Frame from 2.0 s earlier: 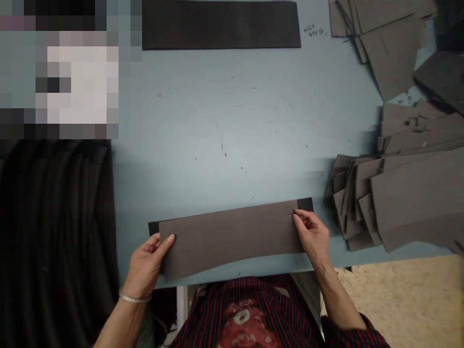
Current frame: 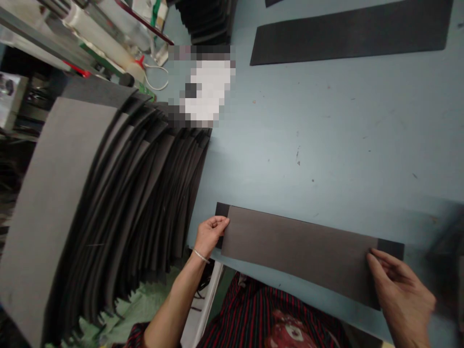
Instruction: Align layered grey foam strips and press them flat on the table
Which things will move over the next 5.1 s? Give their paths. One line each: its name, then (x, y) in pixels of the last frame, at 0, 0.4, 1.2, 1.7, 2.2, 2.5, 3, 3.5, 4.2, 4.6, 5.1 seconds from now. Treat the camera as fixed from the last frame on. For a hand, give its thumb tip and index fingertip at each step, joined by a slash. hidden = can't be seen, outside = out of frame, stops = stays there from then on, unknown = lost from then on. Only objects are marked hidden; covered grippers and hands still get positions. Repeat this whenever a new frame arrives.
grey foam strip: (299, 248) (297, 250) (296, 248) (288, 240) (283, 237) (282, 236) (281, 237) (281, 238) (279, 239) (277, 221) (271, 223)
black backing strip: (303, 247) (303, 247) (303, 247) (303, 247) (288, 239) (285, 238) (284, 239) (284, 240) (282, 241) (273, 225) (261, 227)
left hand: (231, 219)/(229, 222) (227, 224)/(226, 225) (231, 218)/(229, 221) (229, 209)/(224, 210) (278, 278)/(280, 278) (275, 274)/(278, 269) (278, 272)/(279, 266) (278, 275)/(278, 270) (277, 274)/(277, 268) (250, 230)/(247, 226) (221, 187)/(222, 188)
right hand: (371, 256)/(376, 250) (371, 255)/(377, 250) (371, 255)/(377, 251) (368, 255)/(369, 249) (318, 228)/(315, 214) (321, 227)/(317, 216) (313, 229)/(315, 222) (310, 230)/(307, 221) (304, 231)/(305, 223) (306, 216)/(305, 205) (251, 166)/(252, 160)

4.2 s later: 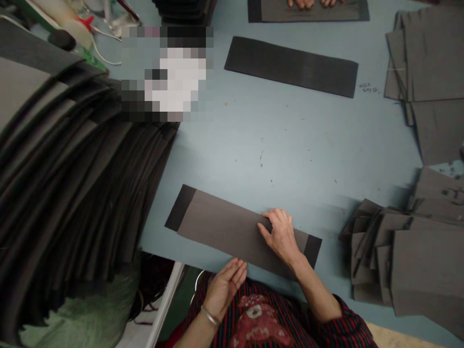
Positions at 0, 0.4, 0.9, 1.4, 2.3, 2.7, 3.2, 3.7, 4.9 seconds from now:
grey foam strip: (241, 232) (240, 216) (234, 218) (231, 216) (231, 216) (228, 214) (226, 212) stops
black backing strip: (241, 232) (231, 219) (218, 222) (212, 217) (208, 216) (206, 211) (208, 212) (214, 218) (217, 216)
left hand: (236, 264)/(237, 259) (214, 226)/(211, 222) (186, 183)/(188, 184) (186, 183)/(187, 187) (216, 185)/(208, 167) (216, 180)/(208, 162) (210, 176)/(204, 157) (201, 205)/(199, 204) (213, 222)/(212, 219)
right hand: (262, 224)/(263, 217) (264, 210)/(264, 202) (219, 164)/(221, 158) (217, 162)/(221, 160) (218, 163)/(222, 160) (218, 162)/(222, 159) (219, 164)/(221, 157) (232, 182)/(236, 175) (250, 199)/(251, 193)

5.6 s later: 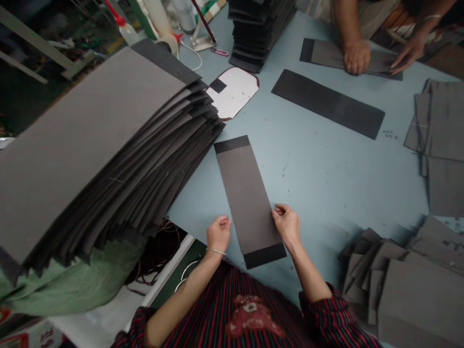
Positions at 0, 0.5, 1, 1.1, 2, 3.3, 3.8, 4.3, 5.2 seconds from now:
grey foam strip: (248, 198) (248, 197) (246, 196) (245, 196) (248, 205) (251, 196) (250, 192) (254, 197) (258, 198)
black backing strip: (248, 198) (248, 197) (246, 196) (245, 196) (249, 208) (251, 196) (250, 192) (254, 197) (258, 198)
left hand: (232, 217)/(231, 215) (236, 228)/(233, 226) (246, 238)/(237, 234) (245, 238)/(237, 235) (256, 253)/(250, 245) (251, 260)/(247, 257) (245, 250)/(241, 244) (255, 256)/(251, 249) (257, 233)/(254, 225)
right hand: (271, 209)/(273, 203) (272, 220)/(277, 214) (262, 229)/(277, 217) (263, 229)/(279, 216) (268, 225)/(273, 218) (260, 254)/(250, 246) (256, 248)/(247, 241) (258, 251)/(250, 241) (267, 248)/(262, 242)

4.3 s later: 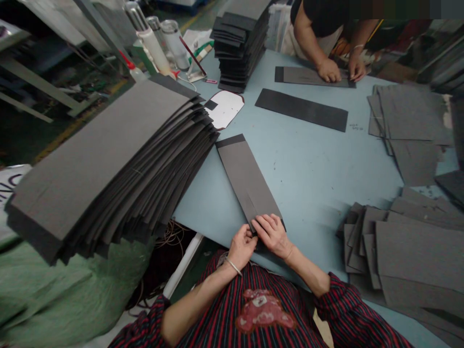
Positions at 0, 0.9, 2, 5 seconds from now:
grey foam strip: (250, 186) (254, 186) (255, 186) (241, 181)
black backing strip: (250, 186) (254, 186) (255, 186) (241, 181)
left hand: (258, 237)/(254, 233) (257, 218)/(254, 213) (247, 200)/(246, 203) (237, 215)/(237, 216)
right hand: (260, 232)/(252, 224) (267, 227)/(262, 220) (282, 227)/(278, 219) (257, 199)/(258, 190)

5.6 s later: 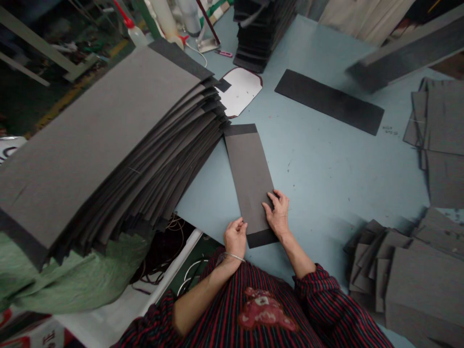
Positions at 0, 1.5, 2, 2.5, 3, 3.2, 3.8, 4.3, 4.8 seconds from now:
right hand: (266, 203)/(268, 194) (269, 219)/(272, 207) (270, 220)/(269, 216) (285, 225)/(281, 218) (274, 226)/(275, 219) (274, 226)/(275, 219) (239, 218)/(239, 198) (241, 215)/(239, 196) (234, 196)/(236, 175)

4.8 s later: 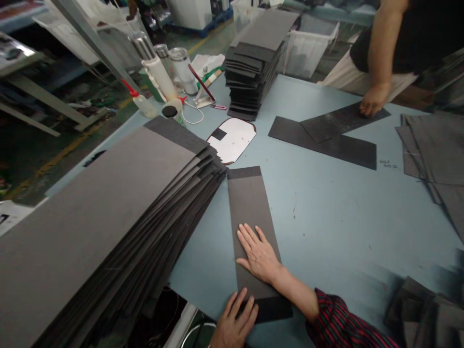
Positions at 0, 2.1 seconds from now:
grey foam strip: (254, 237) (270, 253)
black backing strip: (254, 237) (270, 253)
left hand: (250, 323)/(258, 309) (259, 205)/(248, 188)

